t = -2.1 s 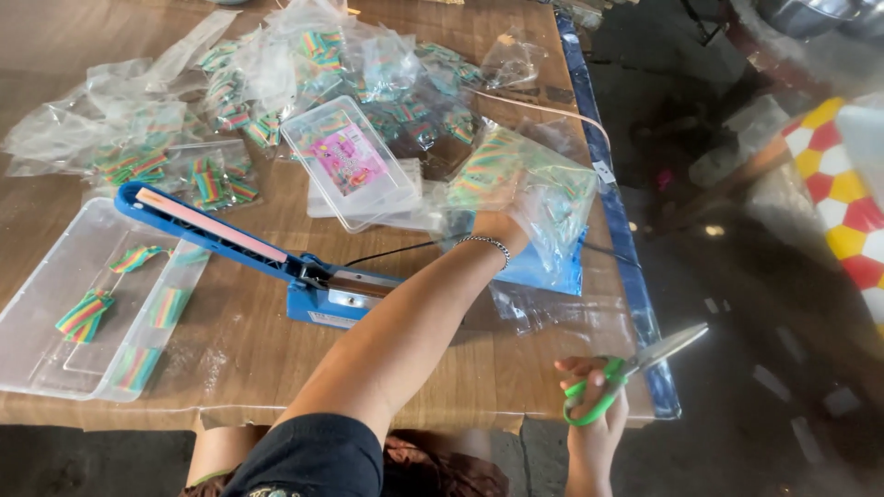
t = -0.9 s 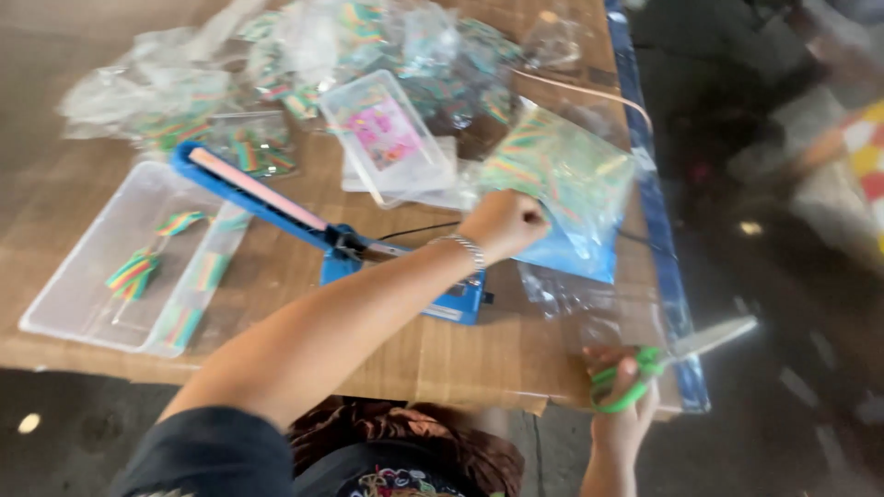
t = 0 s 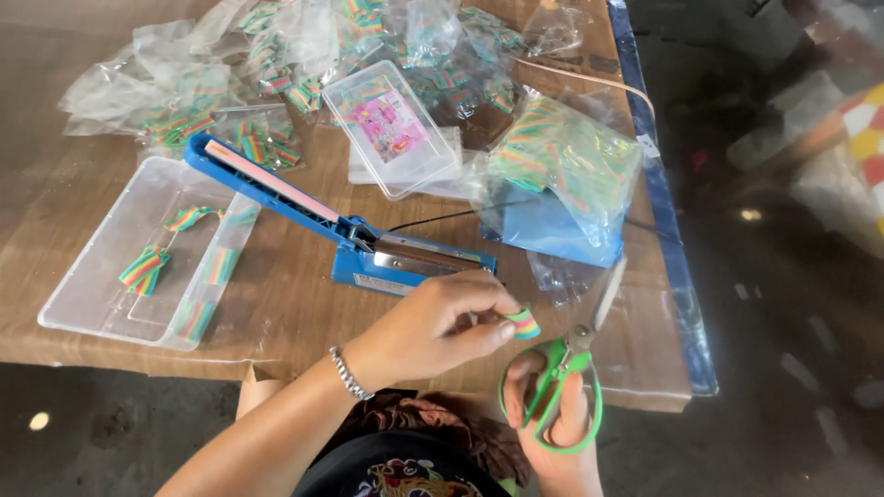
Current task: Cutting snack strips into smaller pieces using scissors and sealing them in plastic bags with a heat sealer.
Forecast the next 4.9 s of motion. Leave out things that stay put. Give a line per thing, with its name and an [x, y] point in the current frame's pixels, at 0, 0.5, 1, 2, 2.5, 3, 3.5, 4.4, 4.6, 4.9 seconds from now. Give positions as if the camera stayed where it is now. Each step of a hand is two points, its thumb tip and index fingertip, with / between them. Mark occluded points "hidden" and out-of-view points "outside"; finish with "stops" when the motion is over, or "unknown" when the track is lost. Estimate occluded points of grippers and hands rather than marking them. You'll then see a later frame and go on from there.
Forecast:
green-handled scissors: [575, 345] [615, 379] [602, 355] [582, 364] [581, 370] [590, 364] [586, 375] [588, 375] [588, 375] [554, 371]
short rainbow candy strip: [522, 323] [503, 339] [510, 349] [506, 351] [502, 352] [498, 357] [495, 377] [495, 381] [494, 377] [453, 336]
left hand: [513, 325]/[523, 328] [486, 342]/[500, 347] [492, 351]/[486, 364] [490, 353]/[498, 347] [490, 356]/[485, 354] [485, 367]/[477, 356] [483, 392]/[486, 374] [481, 391]/[481, 380] [481, 388]/[486, 373] [438, 351]/[441, 338]
right hand: [572, 373]/[511, 372] [515, 388]/[532, 353] [523, 355]/[524, 352] [508, 362]/[514, 351] [499, 359]/[511, 353] [508, 372]/[516, 344] [507, 390]/[504, 362] [508, 391]/[506, 378] [507, 388]/[506, 376] [515, 410]/[496, 416]

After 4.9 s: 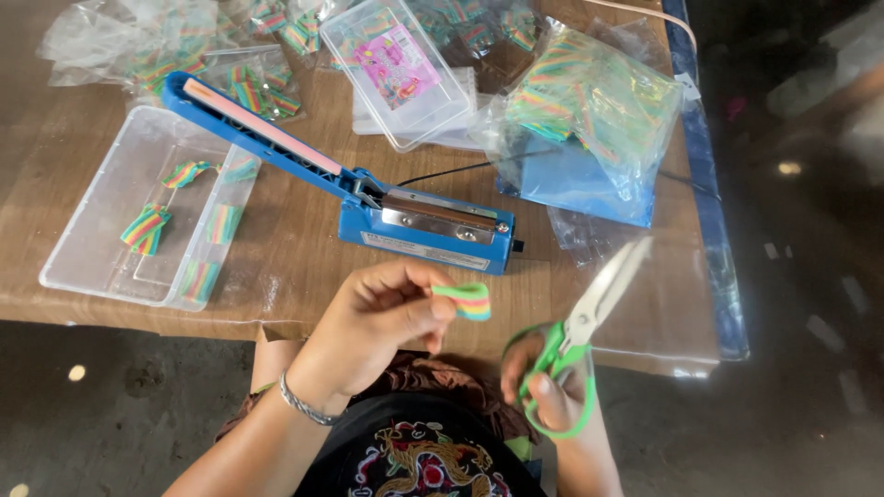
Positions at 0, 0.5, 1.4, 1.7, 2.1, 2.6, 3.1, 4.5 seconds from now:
green-handled scissors: [575, 335] [499, 410] [500, 412] [506, 410] [548, 382] [564, 370] [659, 323] [692, 288]
short rainbow candy strip: [466, 300] [461, 296] [470, 343] [458, 342] [204, 229] [194, 186] [187, 159] [187, 159]
left hand: [450, 314]/[453, 301] [439, 308]/[443, 292] [450, 350]/[455, 333] [437, 348]/[440, 332] [196, 244]/[195, 229] [154, 166]/[168, 159] [383, 262]/[369, 264] [619, 134]/[641, 124]
right hand: [531, 375]/[510, 380] [518, 447]/[467, 481] [508, 451]/[486, 473] [529, 446]/[482, 474] [579, 462]/[567, 472] [582, 433]/[520, 423] [634, 349]/[587, 332] [681, 307]/[611, 299]

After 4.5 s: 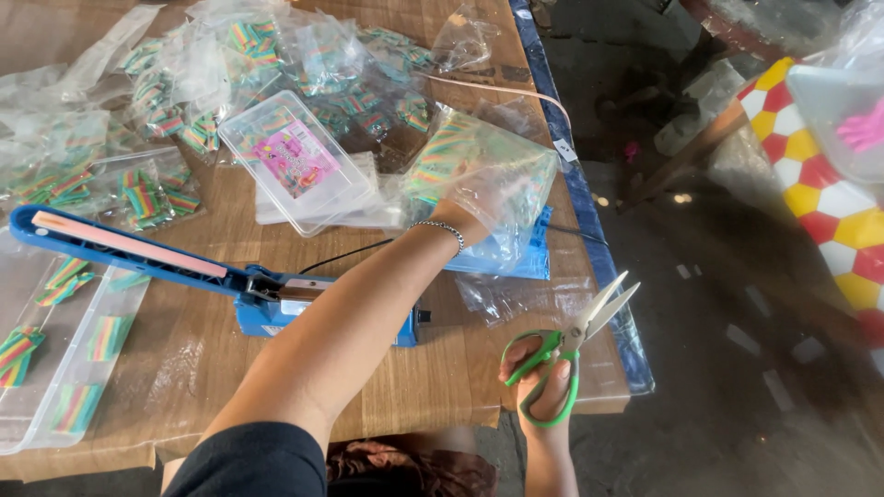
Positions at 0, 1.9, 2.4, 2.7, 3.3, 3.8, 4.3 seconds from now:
green-handled scissors: [572, 338] [572, 333] [574, 337] [566, 338] [539, 354] [418, 385] [405, 379]
bunch of rainbow candy strips: hidden hidden [420, 268] [336, 338] [201, 380] [211, 403] [318, 397]
left hand: [505, 199]/[524, 188] [460, 222]/[487, 218] [399, 274]/[398, 269] [314, 345]/[337, 312] [176, 401]/[181, 358] [191, 422]/[197, 382] [290, 413]/[306, 372]
right hand: [563, 359]/[510, 357] [566, 352]/[510, 356] [566, 357]/[515, 357] [558, 362]/[513, 355] [526, 373]/[492, 372] [393, 413]/[376, 412] [331, 408]/[341, 382]

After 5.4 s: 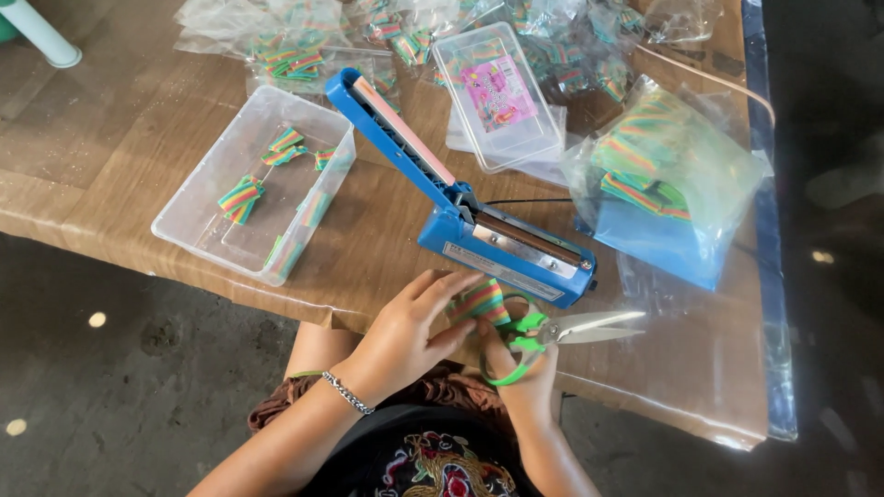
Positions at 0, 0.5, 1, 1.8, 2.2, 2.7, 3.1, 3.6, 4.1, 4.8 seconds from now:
green-handled scissors: [546, 333] [533, 348] [535, 344] [541, 333] [553, 306] [531, 302] [502, 301] [499, 297] [473, 289] [456, 290]
bunch of rainbow candy strips: [482, 302] [478, 301] [480, 299] [481, 305] [488, 312] [490, 309] [479, 305] [469, 295] [456, 300] [420, 303]
left hand: [468, 325]/[477, 274] [487, 315]/[485, 285] [482, 309]/[486, 272] [475, 301]/[487, 280] [471, 302]/[486, 293] [465, 305]/[458, 308] [458, 318]/[451, 323] [442, 333]/[450, 342] [447, 352]/[447, 354] [401, 305]/[400, 299]
right hand: [480, 322]/[485, 309] [482, 326]/[492, 330] [501, 325]/[494, 319] [477, 323]/[492, 314] [477, 319]/[491, 303] [482, 320]/[488, 302] [478, 312]/[489, 299] [482, 304]/[486, 293] [483, 307]/[490, 304] [479, 316]/[486, 287]

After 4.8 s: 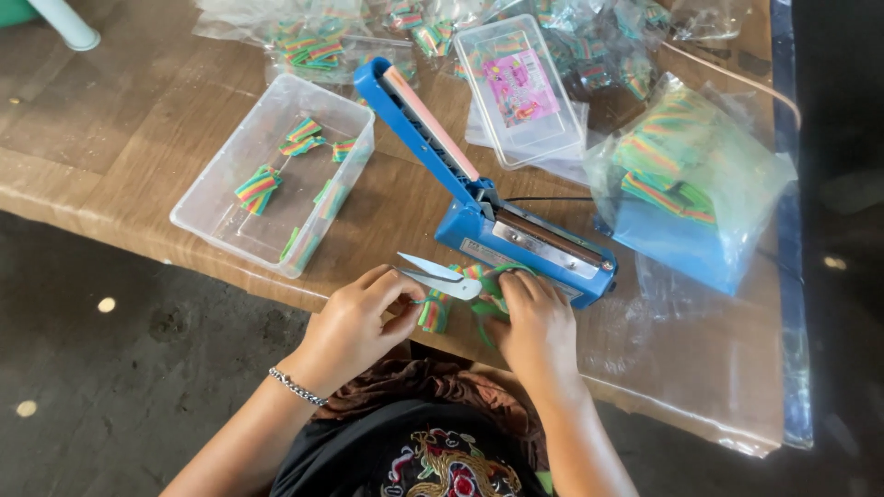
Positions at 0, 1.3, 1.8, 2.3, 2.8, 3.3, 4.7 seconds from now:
green-handled scissors: [470, 289] [500, 288] [576, 296] [597, 309] [568, 312] [574, 305] [598, 308]
bunch of rainbow candy strips: [445, 304] [460, 297] [504, 281] stops
long rainbow candy strip: hidden [420, 282] [497, 299] [492, 294] [500, 298] hidden [532, 342]
left hand: [418, 303]/[417, 297] [397, 279]/[396, 282] [496, 307]/[508, 275] [456, 291]/[465, 271] [505, 304]/[519, 273] [516, 302]/[517, 306] [536, 332]/[530, 327]
right hand: [492, 315]/[501, 287] [474, 310]/[463, 302] [513, 319]/[512, 284] [525, 314]/[533, 296] [508, 313]/[519, 293] [506, 309]/[511, 300] [537, 327]/[536, 334]

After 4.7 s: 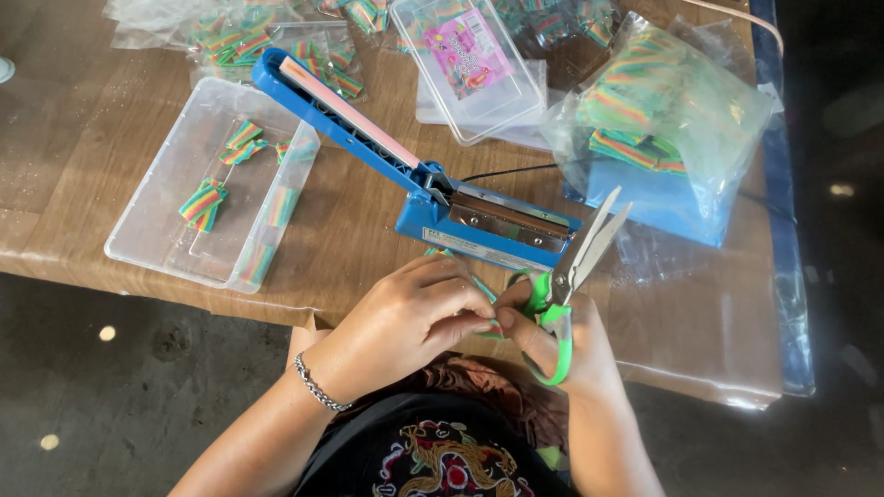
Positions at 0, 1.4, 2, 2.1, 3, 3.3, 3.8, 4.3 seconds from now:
green-handled scissors: [561, 287] [646, 305] [639, 317] [634, 313] [624, 307] [622, 306] [601, 338] [599, 350]
long rainbow candy strip: [492, 333] [503, 296] [498, 303] [497, 302] [493, 304] [489, 299] [506, 300] [509, 300]
left hand: [492, 323]/[484, 319] [467, 315]/[465, 289] [451, 308]/[463, 289] [451, 308]/[462, 288] [442, 303]/[453, 291] [450, 304]/[449, 290] [488, 321]/[490, 298] [485, 326]/[500, 292]
right hand: [499, 315]/[499, 322] [556, 294]/[564, 287] [551, 299]/[555, 286] [547, 300]/[552, 284] [541, 313]/[541, 300] [536, 310]/[543, 301] [506, 326]/[516, 318] [512, 334]/[514, 311]

